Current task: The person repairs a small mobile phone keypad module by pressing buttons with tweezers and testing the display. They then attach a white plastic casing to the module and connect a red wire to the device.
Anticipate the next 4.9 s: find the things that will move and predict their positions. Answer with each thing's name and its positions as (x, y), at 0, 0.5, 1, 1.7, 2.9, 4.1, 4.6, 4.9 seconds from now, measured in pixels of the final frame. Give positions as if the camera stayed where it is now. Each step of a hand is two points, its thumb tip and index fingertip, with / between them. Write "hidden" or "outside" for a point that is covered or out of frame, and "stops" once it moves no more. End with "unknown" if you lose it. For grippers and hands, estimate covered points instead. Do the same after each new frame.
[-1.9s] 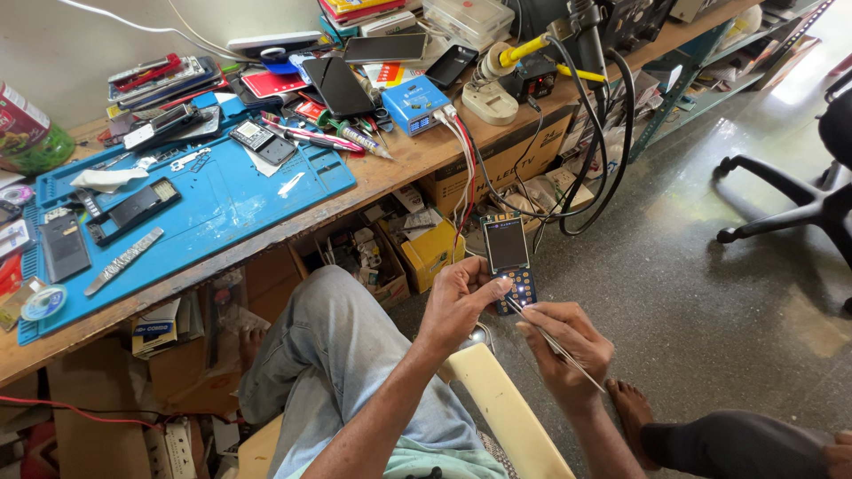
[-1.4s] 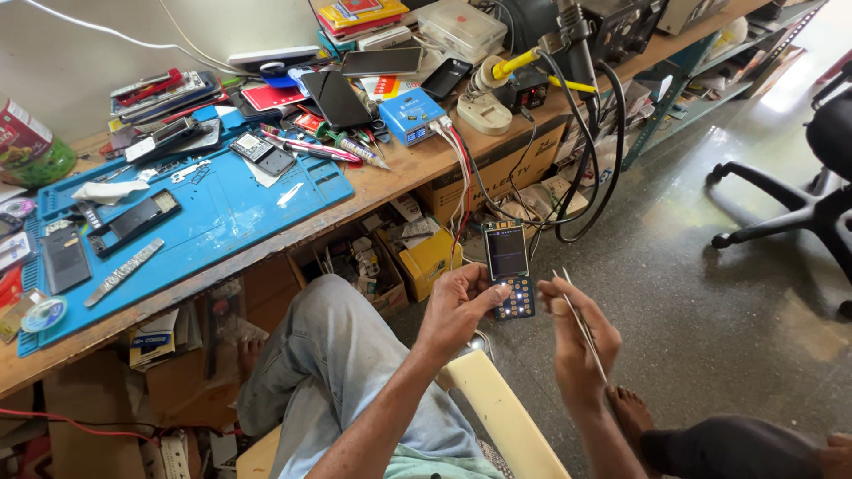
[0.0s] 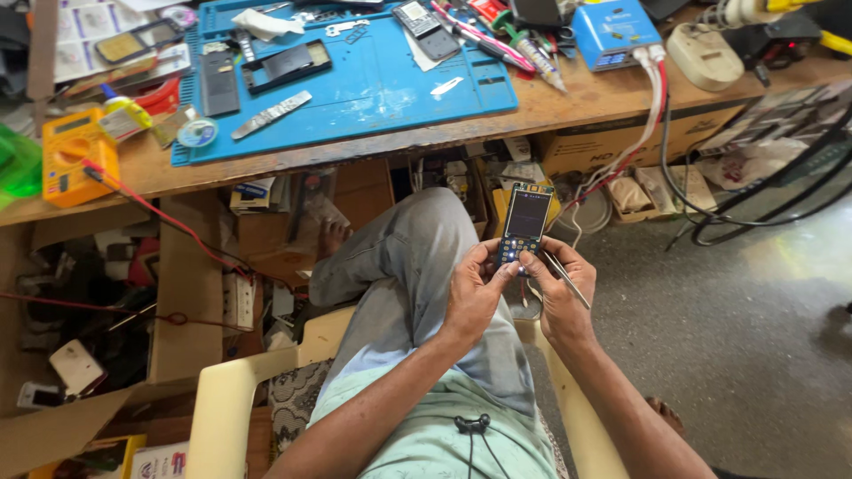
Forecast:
small phone circuit board with display: (523, 229) (486, 225) (453, 230) (440, 232) (443, 231) stops
metal tweezers: (567, 279) (530, 265) (517, 256) (491, 282) stops
left hand: (517, 267)/(512, 246) (484, 258)/(479, 239) (455, 259)/(450, 245) (444, 260)/(440, 247) (448, 259)/(444, 245) stops
right hand: (523, 257)/(530, 240) (488, 251)/(493, 238) (513, 240)/(492, 226) (465, 278)/(467, 256) (464, 273)/(465, 253) (471, 272)/(475, 255) (463, 279)/(467, 261) (466, 273)/(469, 255)

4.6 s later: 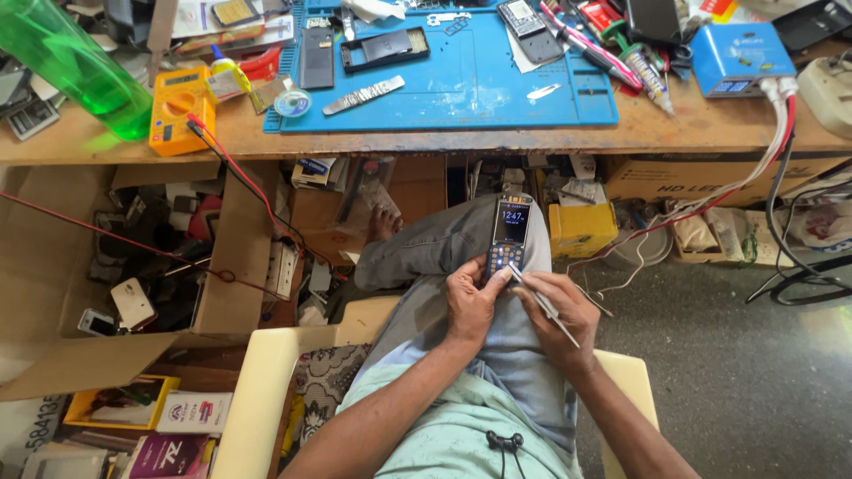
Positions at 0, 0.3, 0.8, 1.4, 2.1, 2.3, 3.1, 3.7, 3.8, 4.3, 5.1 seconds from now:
right hand: (519, 293)/(527, 276) (524, 287)/(531, 270) (518, 287)/(523, 267) (516, 283)/(520, 265) (516, 283)/(521, 266) (510, 285)/(514, 268) stops

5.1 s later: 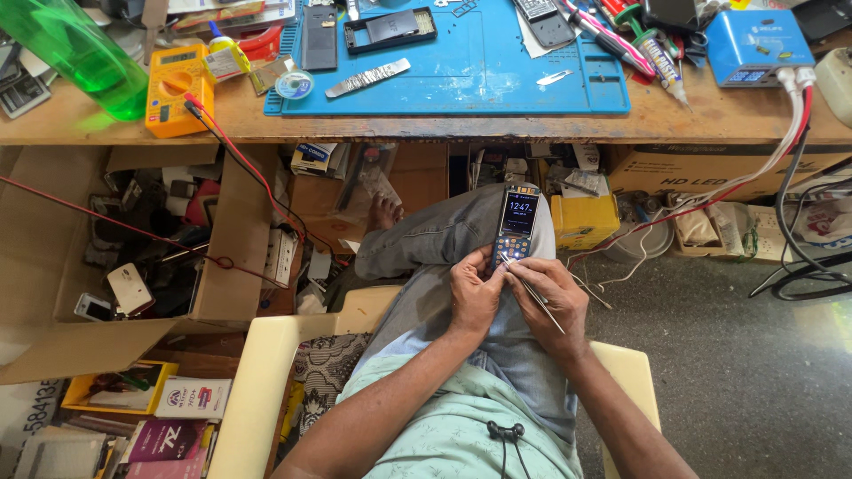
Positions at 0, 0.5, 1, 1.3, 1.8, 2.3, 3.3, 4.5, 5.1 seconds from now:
small phone circuit board with display: (515, 229) (516, 228) (515, 227) (514, 228) (512, 230) (529, 239) (382, 194) (362, 207) (346, 195)
metal tweezers: (534, 295) (535, 296) (534, 296) (558, 292) (580, 295) (584, 282) (499, 19) (514, 48) (514, 48)
left hand: (510, 259)/(511, 245) (510, 260)/(511, 244) (510, 259)/(511, 244) (514, 260)/(511, 244) (513, 260)/(508, 244) (524, 272)/(522, 253) (387, 219)/(389, 206) (367, 222)/(363, 215) (383, 195)/(384, 185)
right hand: (511, 279)/(514, 263) (510, 279)/(514, 264) (509, 279)/(513, 263) (529, 272)/(535, 260) (550, 269)/(559, 252) (535, 265)/(544, 240) (500, 65)/(535, 69) outside outside

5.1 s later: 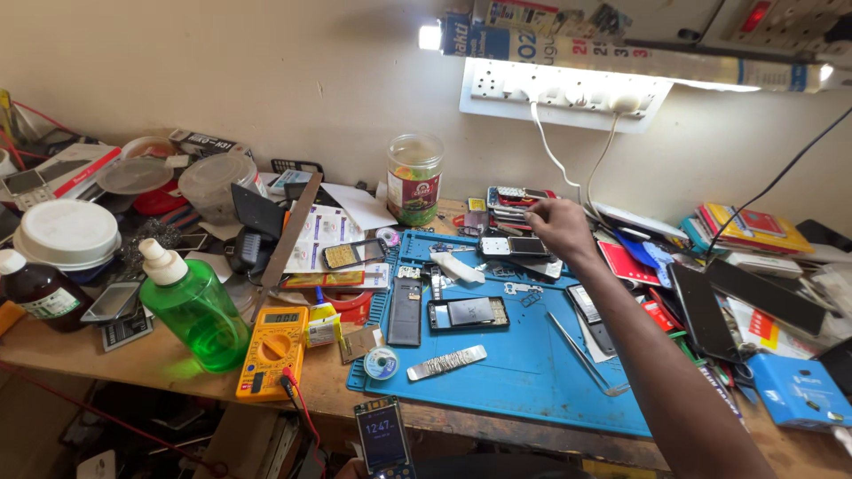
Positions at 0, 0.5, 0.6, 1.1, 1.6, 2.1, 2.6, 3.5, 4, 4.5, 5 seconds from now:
small phone circuit board with display: (385, 443) (421, 450) (423, 451) outside outside outside outside outside outside outside outside
white perforated keypad sheet: hidden (509, 215) (521, 221) (633, 478) outside outside outside outside outside outside outside
left hand: (425, 452)/(424, 435) (453, 454)/(454, 436) (453, 460)/(455, 442) outside outside outside outside outside outside outside outside
right hand: (517, 210)/(519, 209) (505, 208)/(506, 205) (522, 219)/(519, 213) outside/(646, 476) outside outside outside outside outside outside outside

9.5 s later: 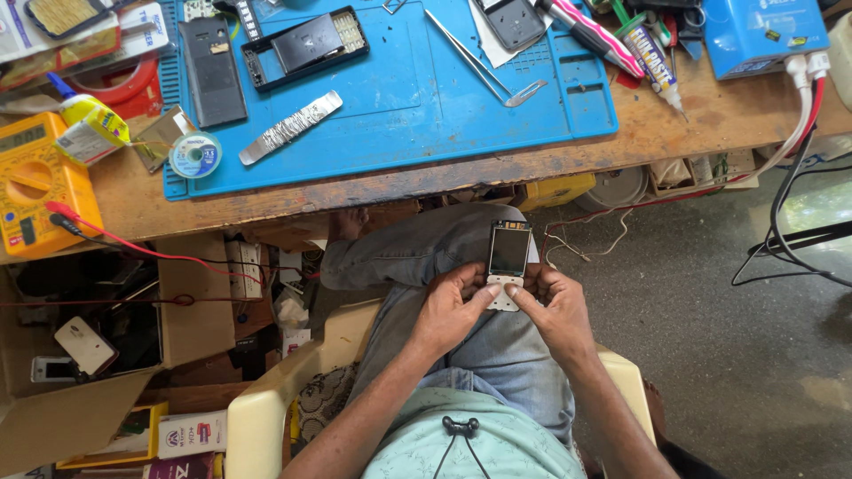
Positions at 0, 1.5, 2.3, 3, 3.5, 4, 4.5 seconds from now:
small phone circuit board with display: (507, 265) (485, 259) (505, 257) (500, 261) (450, 42) (370, 54) (375, 63)
white perforated keypad sheet: (503, 293) (477, 289) (500, 288) (496, 292) (450, 89) hidden hidden
left hand: (495, 287)/(500, 278) (449, 278)/(472, 238) (491, 287)/(493, 267) (495, 278)/(496, 269) (448, 89)/(450, 61) (331, 51)/(375, 37) (339, 58)/(377, 45)
right hand: (509, 291)/(511, 277) (485, 310)/(501, 268) (508, 293)/(508, 266) (506, 286)/(507, 260) (462, 76)/(459, 58) (392, 47)/(379, 12) (405, 72)/(372, 8)

